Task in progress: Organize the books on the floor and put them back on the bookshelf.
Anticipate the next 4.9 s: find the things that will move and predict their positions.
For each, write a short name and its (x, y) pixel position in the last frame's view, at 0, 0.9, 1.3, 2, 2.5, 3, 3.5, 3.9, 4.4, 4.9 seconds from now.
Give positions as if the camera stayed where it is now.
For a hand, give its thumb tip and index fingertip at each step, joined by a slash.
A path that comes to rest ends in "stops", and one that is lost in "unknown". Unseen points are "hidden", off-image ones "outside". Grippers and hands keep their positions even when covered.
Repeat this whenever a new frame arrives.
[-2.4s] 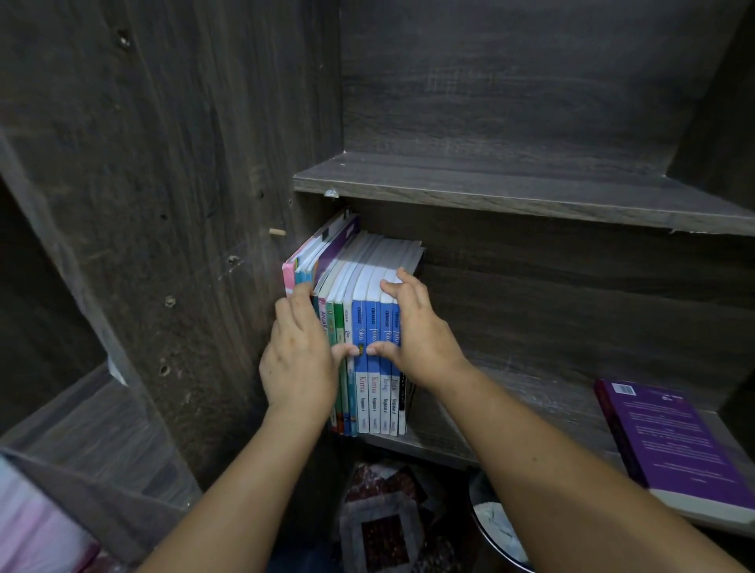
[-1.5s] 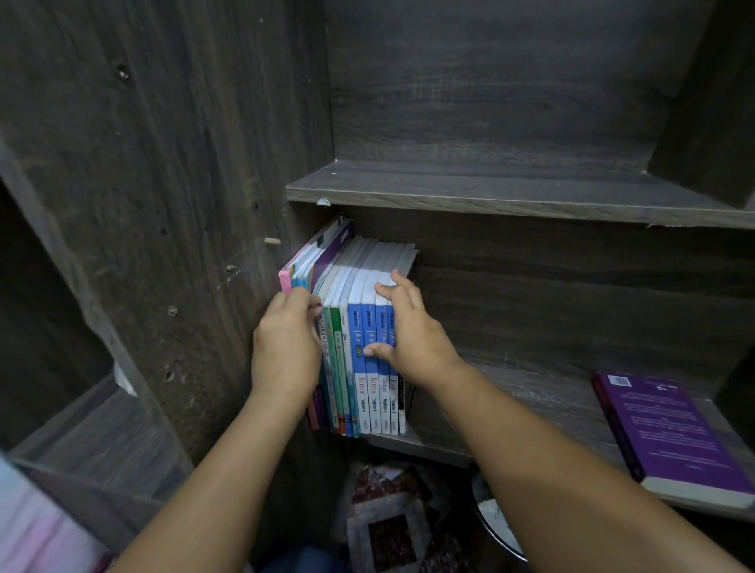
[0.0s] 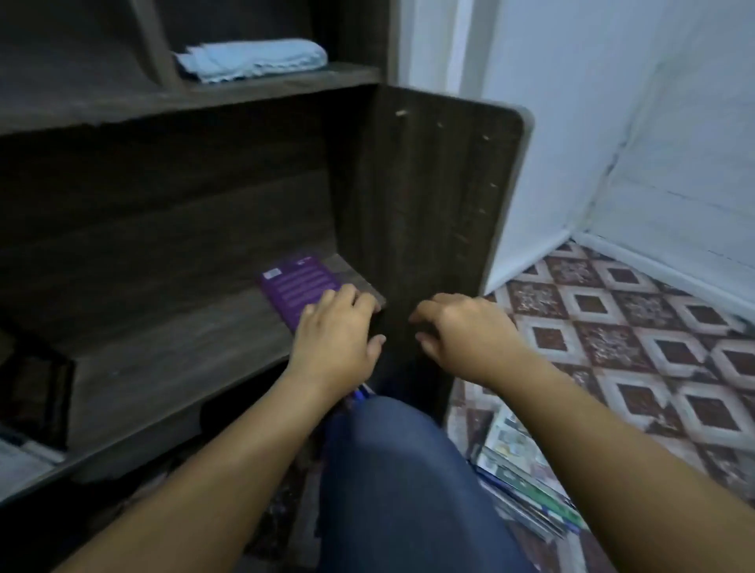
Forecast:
thin books with colorful collage cover: (525, 455) (525, 455) (535, 458) (541, 455) (567, 434) (461, 377) (230, 296) (186, 360) (190, 352) (204, 367)
left hand: (385, 335)/(377, 305) (504, 413)/(510, 382) (498, 418)/(500, 389) (496, 420)/(501, 394) (514, 412)/(529, 386) (431, 363)/(426, 362) (182, 321)/(187, 303) (141, 411)/(155, 378) (190, 400)/(165, 375) (390, 372)/(383, 365)
right hand: (415, 333)/(411, 318) (549, 460)/(539, 435) (539, 467)/(537, 440) (533, 463)/(536, 441) (556, 424)/(552, 423) (484, 367)/(470, 356) (275, 290)/(244, 263) (238, 363)/(206, 352) (248, 367)/(215, 347) (426, 389)/(423, 395)

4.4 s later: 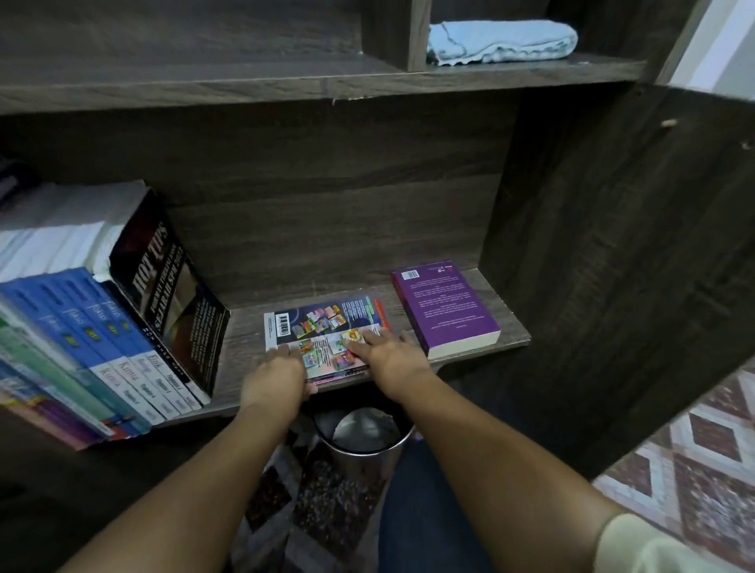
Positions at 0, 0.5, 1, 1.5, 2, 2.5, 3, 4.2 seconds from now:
thin books with colorful collage cover: (327, 338) (341, 360) stops
thin books with green cover: outside outside outside outside outside outside (704, 526) (332, 333)
left hand: (315, 384)/(298, 352) (537, 431)/(525, 418) (663, 547)/(653, 535) (611, 517)/(620, 512) (609, 524)/(624, 516) (649, 525)/(676, 490) (651, 507)/(643, 483) (296, 373)/(295, 337)
right hand: (372, 367)/(345, 337) (577, 467)/(568, 471) outside outside/(668, 570) outside outside (734, 542)/(703, 508) (387, 358)/(346, 327)

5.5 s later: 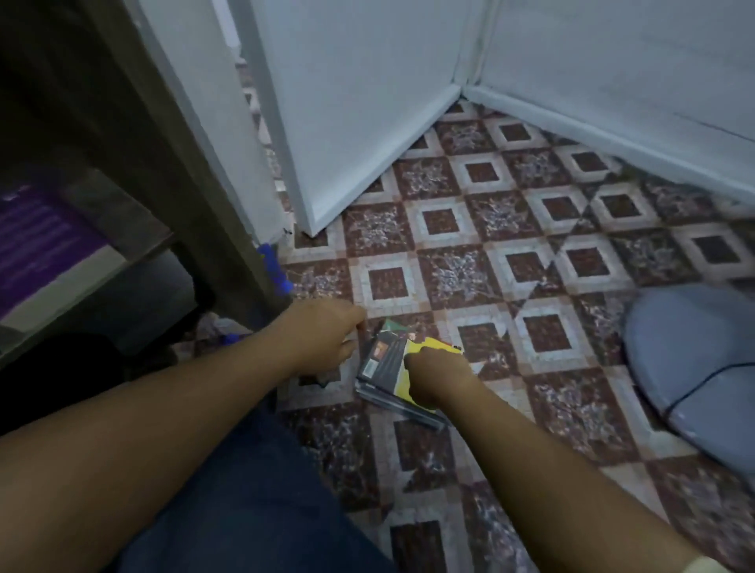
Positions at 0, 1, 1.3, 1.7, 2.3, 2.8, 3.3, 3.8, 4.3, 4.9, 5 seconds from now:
books with yellow and black cover: (410, 366) (413, 366) (413, 354) (387, 336) (58, 341) outside outside outside stops
red and black book: hidden (401, 385) (401, 385) (401, 385) (401, 385) (401, 385) (401, 385) (401, 385) (401, 385) (412, 358) (410, 361)
left hand: (363, 336)/(364, 322) (362, 348)/(365, 329) (362, 349)/(372, 320) (358, 338)/(354, 322) outside outside outside (15, 374)/outside (325, 350)/(328, 321) (359, 342)/(364, 325) (358, 348)/(364, 329)
right hand: (420, 377)/(413, 364) (406, 384)/(399, 348) (406, 357)/(404, 353) (378, 333)/(379, 321) (97, 284)/(87, 267) outside outside (75, 372)/(82, 354) (394, 352)/(384, 343) (392, 389)/(399, 351) (389, 394)/(398, 347)

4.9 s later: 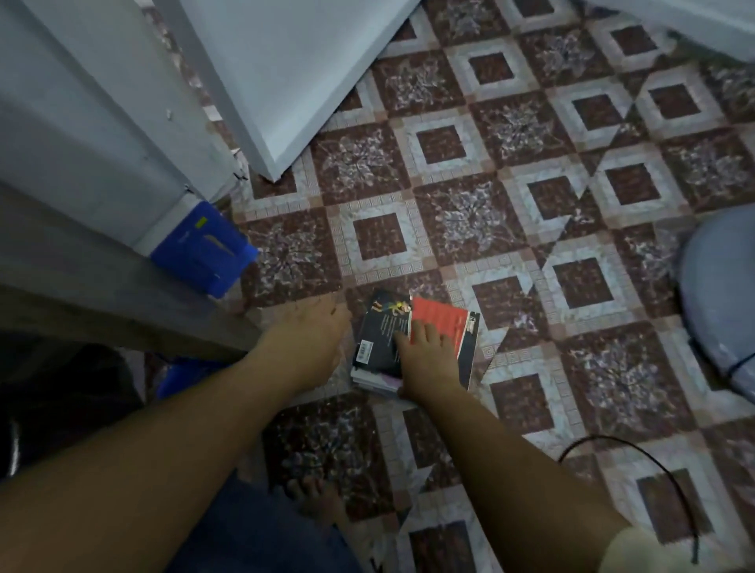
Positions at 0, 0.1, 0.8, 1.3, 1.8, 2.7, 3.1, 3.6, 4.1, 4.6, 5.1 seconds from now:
red and black book: (418, 337) (416, 338) (415, 348) (400, 332) (395, 354) hidden hidden hidden hidden hidden hidden
lilac and white children's book: (380, 382) (380, 382) (380, 382) (380, 382) (380, 382) (380, 382) (380, 382) (380, 382) (380, 382) (380, 382) (405, 360)
left hand: (346, 340)/(352, 312) (346, 345)/(352, 315) (345, 350)/(351, 318) (354, 355)/(363, 305) (349, 350)/(362, 293) unknown
right hand: (396, 380)/(401, 330) (393, 384)/(399, 323) (413, 379)/(397, 335) (410, 326)/(405, 315) (404, 344)/(393, 330) unknown

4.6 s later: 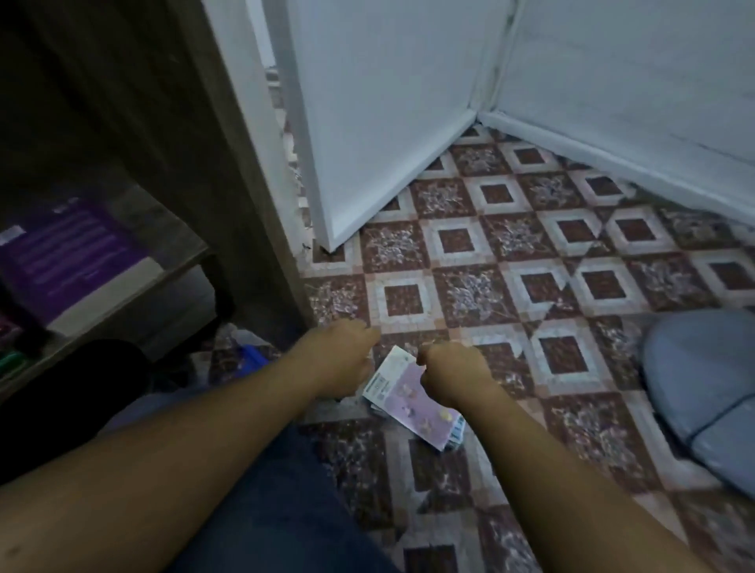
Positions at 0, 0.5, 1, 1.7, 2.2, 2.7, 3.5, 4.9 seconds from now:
lilac and white children's book: (413, 398) (416, 391) (418, 396) (418, 406) (442, 365) (423, 350) (400, 353) outside
children's book with cartoon animals: (455, 435) (455, 435) (452, 433) (447, 429) (480, 432) (451, 470) (398, 374) hidden
left hand: (376, 353)/(380, 331) (387, 345)/(393, 329) (386, 352)/(389, 334) (386, 353)/(390, 327) (362, 370)/(397, 330) (371, 344)/(390, 320) (365, 343)/(381, 328) outside
right hand: (433, 369)/(422, 364) (420, 404)/(429, 380) (415, 410)/(440, 363) (425, 403)/(434, 389) (447, 365)/(462, 362) (431, 358)/(438, 347) (427, 397)/(423, 360) outside

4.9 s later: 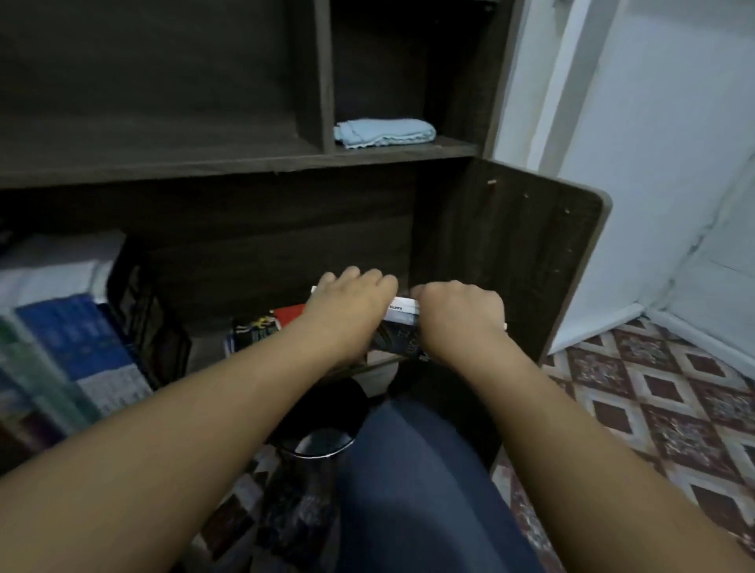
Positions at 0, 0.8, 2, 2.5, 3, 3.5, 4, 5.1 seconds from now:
lilac and white children's book: (401, 308) (282, 320) (284, 317) (282, 322) (244, 306) (180, 304) (163, 315) (167, 324)
children's book with cartoon animals: (400, 320) (264, 328) (247, 293) (247, 293) (247, 293) (247, 293) (247, 293) (238, 308)
left hand: (370, 319)/(390, 291) (268, 366)/(274, 331) (267, 358)/(256, 331) (273, 354)/(264, 328) (247, 355)/(230, 313) (181, 317)/(170, 302) (156, 341)/(141, 297) (268, 353)/(242, 343)
right hand: (425, 319)/(413, 300) (312, 344)/(282, 316) (298, 340)/(323, 304) (307, 345)/(311, 306) (262, 321)/(245, 302) (292, 329)/(296, 313) (307, 332)/(334, 317) (304, 345)/(302, 316)

